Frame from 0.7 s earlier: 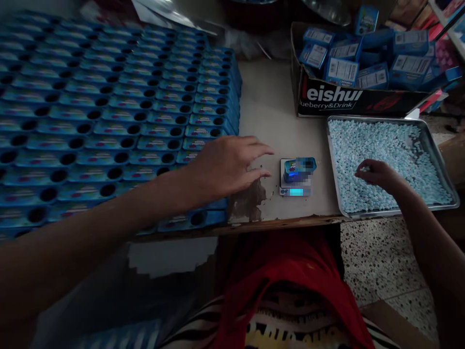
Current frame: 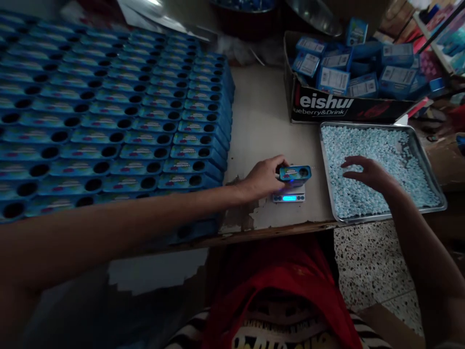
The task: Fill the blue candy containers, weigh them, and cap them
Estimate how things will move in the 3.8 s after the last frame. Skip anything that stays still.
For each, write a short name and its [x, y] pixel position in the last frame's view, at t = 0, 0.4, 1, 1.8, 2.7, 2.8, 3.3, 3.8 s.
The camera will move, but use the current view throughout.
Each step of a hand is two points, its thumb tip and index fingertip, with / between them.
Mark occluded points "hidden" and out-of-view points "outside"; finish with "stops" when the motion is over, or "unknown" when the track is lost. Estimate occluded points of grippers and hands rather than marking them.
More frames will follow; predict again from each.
blue candy container: [294, 176] [344, 146] [348, 148] [303, 166] [290, 175] [290, 175] [288, 173] [322, 166]
left hand: [294, 184]/[290, 169] [343, 163]/[350, 170] [340, 162]/[351, 170] [300, 171]/[292, 156] [269, 162]/[263, 139] [274, 167]/[267, 141] [285, 187]/[282, 165] [307, 166]/[320, 163]
right hand: [341, 171]/[343, 166] [346, 162]/[339, 166] [349, 166]/[349, 164] [361, 160]/[357, 162] [340, 180]/[340, 171] [340, 180]/[341, 171] [341, 175]/[340, 168] [334, 167]/[328, 170]

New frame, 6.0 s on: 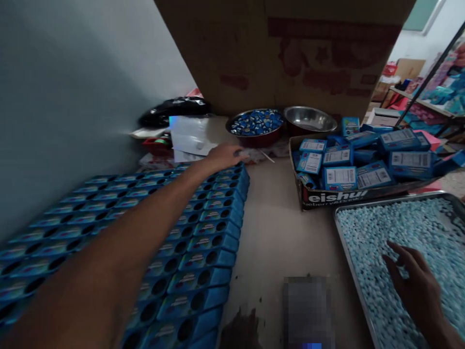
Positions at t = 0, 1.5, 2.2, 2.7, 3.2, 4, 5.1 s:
blue candy container: hidden [405, 303] [391, 292] [409, 257] [445, 265] [414, 244] [412, 244]
left hand: [254, 157]/[245, 154] outside/[390, 270] [391, 311]/[392, 280] [414, 247]/[399, 242] [442, 246]/[432, 245] [426, 256]/[417, 236] [427, 255]/[417, 236]
right hand: [385, 257]/[386, 243] [427, 312]/[407, 295] [451, 287]/[426, 296] [441, 263]/[434, 254] [458, 260]/[441, 251] outside outside

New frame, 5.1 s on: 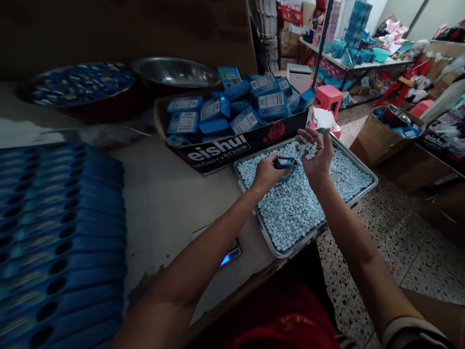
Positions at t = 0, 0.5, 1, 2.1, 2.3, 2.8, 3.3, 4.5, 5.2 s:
blue candy container: [284, 167] [276, 164] [271, 168] [277, 176] [279, 175] [268, 169] [262, 172] [262, 174] [196, 227]
handful of pale blue candies: [310, 148] hidden hidden [301, 157] [299, 157] hidden hidden hidden hidden
left hand: [293, 170]/[287, 160] [283, 171]/[277, 159] [275, 171]/[267, 159] [286, 181]/[279, 170] [286, 180]/[279, 169] [275, 174]/[265, 162] [269, 178]/[263, 166] [271, 180]/[261, 167] [203, 233]/[189, 217]
right hand: [326, 128]/[306, 127] [314, 143]/[302, 142] [289, 184]/[290, 168] [312, 130]/[298, 139] [311, 128]/[294, 139] [298, 162]/[297, 167] [283, 192]/[290, 193] [314, 146]/[312, 159] [286, 189]/[288, 179]

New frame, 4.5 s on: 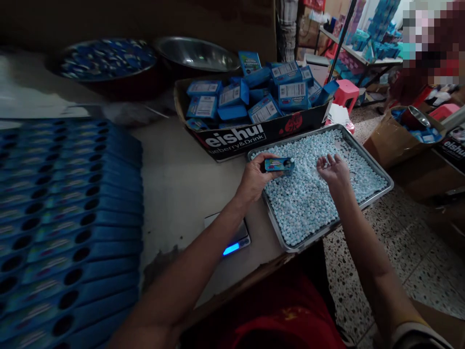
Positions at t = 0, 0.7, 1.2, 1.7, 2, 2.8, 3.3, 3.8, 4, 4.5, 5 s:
blue candy container: [278, 167] [212, 213] [204, 231] [207, 231] [207, 231] [207, 231] [218, 224] [208, 229] stops
left hand: [287, 173]/[277, 160] [219, 220]/[206, 203] [212, 241]/[199, 216] [158, 258]/[150, 249] [172, 241]/[163, 233] [191, 227]/[184, 217] [230, 222]/[227, 210] [177, 243]/[177, 231] [173, 249]/[174, 237] [165, 246]/[168, 236] [190, 225]/[190, 227]
right hand: [332, 143]/[328, 156] [298, 184]/[301, 175] [287, 206]/[290, 200] [309, 162]/[308, 167] [312, 165]/[312, 170] [311, 165]/[314, 165] [310, 168]/[312, 166] [195, 226]/[204, 227] [204, 226]/[202, 224] [213, 188]/[229, 190] [291, 188]/[294, 184]

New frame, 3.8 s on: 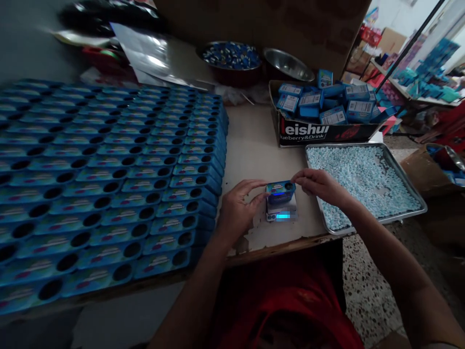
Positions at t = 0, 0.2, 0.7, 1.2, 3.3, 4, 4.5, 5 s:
left hand: [270, 191]/[269, 183] [265, 194]/[265, 187] [262, 189]/[261, 185] [272, 184]/[271, 185] [259, 189]/[259, 182] [265, 190]/[265, 180] [265, 192]/[262, 183] [285, 198]/[288, 177]
right hand: [295, 180]/[291, 185] [288, 185]/[282, 185] [304, 160]/[309, 166] [340, 182]/[341, 180] [341, 181]/[347, 173] [318, 176]/[319, 176] [282, 177]/[284, 182] [324, 186]/[324, 182]

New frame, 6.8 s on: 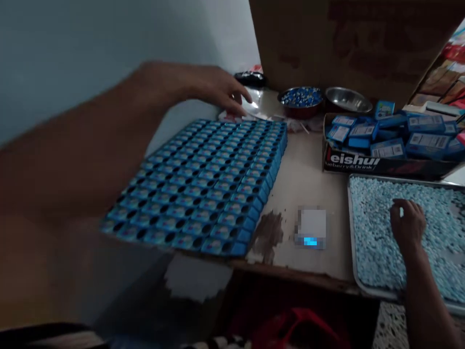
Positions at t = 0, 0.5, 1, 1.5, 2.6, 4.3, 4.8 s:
small digital scale: [312, 227] [312, 227] [312, 227] [312, 227] [318, 228] hidden [308, 156]
left hand: [251, 119]/[244, 106] [242, 276]/[246, 276] [245, 302]/[253, 285] [243, 301]/[254, 291] [320, 249]/[316, 216] unknown
right hand: [395, 207]/[390, 207] [381, 201]/[391, 190] [300, 265]/[300, 245] [301, 254]/[300, 242] [377, 241]/[373, 228] [362, 239]/[367, 228] unknown

